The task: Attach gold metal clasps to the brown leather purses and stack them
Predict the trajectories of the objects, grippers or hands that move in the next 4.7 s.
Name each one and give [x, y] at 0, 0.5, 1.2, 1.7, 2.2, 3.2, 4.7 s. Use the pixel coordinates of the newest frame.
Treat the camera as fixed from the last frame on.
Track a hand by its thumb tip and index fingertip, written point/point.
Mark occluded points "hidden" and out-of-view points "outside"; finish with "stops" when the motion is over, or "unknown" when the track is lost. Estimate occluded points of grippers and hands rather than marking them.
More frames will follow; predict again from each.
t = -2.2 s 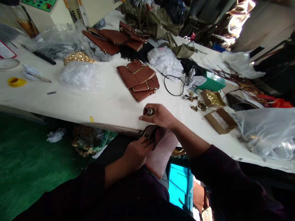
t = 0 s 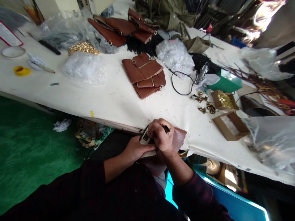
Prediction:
brown leather purse: [162, 147] [160, 153] [162, 151] [157, 152] [140, 140] [132, 147] [120, 149]
hand tool with wrapped handle: [163, 129] [165, 127] [159, 127] [185, 117] [189, 120] stops
strip of white tape: hidden hidden hidden hidden [193, 157] [153, 136] hidden
left hand: [157, 146]/[153, 143] [157, 141]/[150, 143] [156, 141]/[149, 143] [157, 143]/[148, 143] [155, 123]/[141, 123] [150, 136]/[143, 136] [133, 142]/[134, 139]
right hand: [153, 123]/[156, 133] [159, 122]/[162, 133] [152, 128]/[156, 138] [193, 121]/[198, 114] [197, 159]/[190, 159] [154, 142]/[155, 146] unknown

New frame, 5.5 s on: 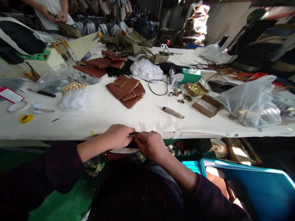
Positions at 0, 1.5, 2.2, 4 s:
brown leather purse: [124, 151] hidden [155, 149] hidden
right hand: [137, 139]/[139, 142] [191, 136]/[188, 142] [163, 157]/[170, 161] [134, 85]/[145, 85]

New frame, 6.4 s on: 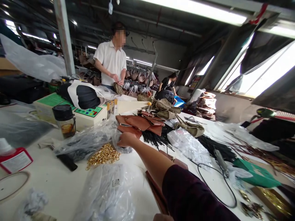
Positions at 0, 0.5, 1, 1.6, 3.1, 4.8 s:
brown leather purse with zipper: hidden hidden [164, 197] [162, 195] [182, 218] outside
bunch of small metal plates: hidden hidden [121, 141] [128, 133] outside outside
right hand: [118, 145]/[120, 143] [117, 147]/[120, 147] [121, 146]/[123, 146] [130, 134]/[130, 137] outside outside

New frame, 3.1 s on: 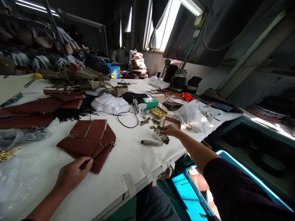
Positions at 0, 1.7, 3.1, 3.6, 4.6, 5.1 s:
brown leather purse with zipper: [85, 149] [96, 176] stops
gold metal clasp: hidden [148, 125] [111, 202] [111, 206] [117, 207] [114, 197]
left hand: [90, 162]/[90, 160] [82, 198]/[78, 187] [104, 203]/[100, 203] [106, 210]/[102, 209] [111, 215]/[108, 214] [110, 211]/[110, 210]
right hand: [160, 126]/[162, 128] [149, 126]/[147, 126] outside/[113, 206] outside/[113, 209] outside/[119, 213] [115, 204]/[116, 204]

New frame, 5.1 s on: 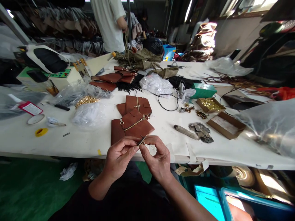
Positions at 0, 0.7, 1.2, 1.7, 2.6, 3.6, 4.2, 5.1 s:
brown leather purse with zipper: [131, 129] [131, 129] [132, 135] [129, 157] [135, 174] [131, 179] [130, 180] [129, 182]
gold metal clasp: [142, 141] [144, 136] [152, 131] [155, 142] [156, 150] [154, 153] [157, 155] [156, 157]
left hand: [138, 147]/[138, 148] [132, 119]/[129, 114] [139, 121]/[140, 117] [145, 141]/[151, 134] [152, 152]/[160, 142] [146, 159]/[150, 152] [147, 161]/[155, 154] [146, 160]/[155, 154]
right hand: [142, 145]/[142, 145] [144, 135]/[146, 139] [154, 133]/[155, 137] [157, 144]/[157, 149] [159, 153]/[159, 158] [156, 154]/[157, 159] [154, 157]/[156, 156] [153, 159]/[157, 160]

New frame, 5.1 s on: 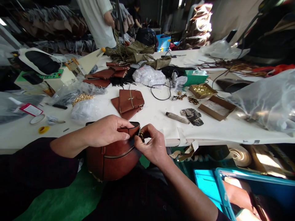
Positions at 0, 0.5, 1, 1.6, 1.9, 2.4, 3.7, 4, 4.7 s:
brown leather purse with zipper: [114, 153] [116, 156] [116, 153] [120, 146] [124, 146] [126, 151] [128, 139] [122, 141] [111, 146]
gold metal clasp: [141, 135] [142, 133] [141, 134] [138, 136] [134, 149] [129, 154] [132, 152] hidden hidden
left hand: [130, 137]/[140, 133] [133, 138]/[139, 136] [134, 138]/[139, 138] [134, 140]/[136, 133] [131, 144]/[136, 143] [126, 151]/[134, 149] [130, 146]/[125, 149] unknown
right hand: [138, 137]/[141, 137] [139, 136]/[142, 136] [139, 137]/[143, 137] [134, 137]/[140, 139] [136, 151]/[138, 135] [130, 161]/[137, 154] [135, 153]/[139, 150] [136, 144]/[143, 132] [140, 139]/[138, 140]

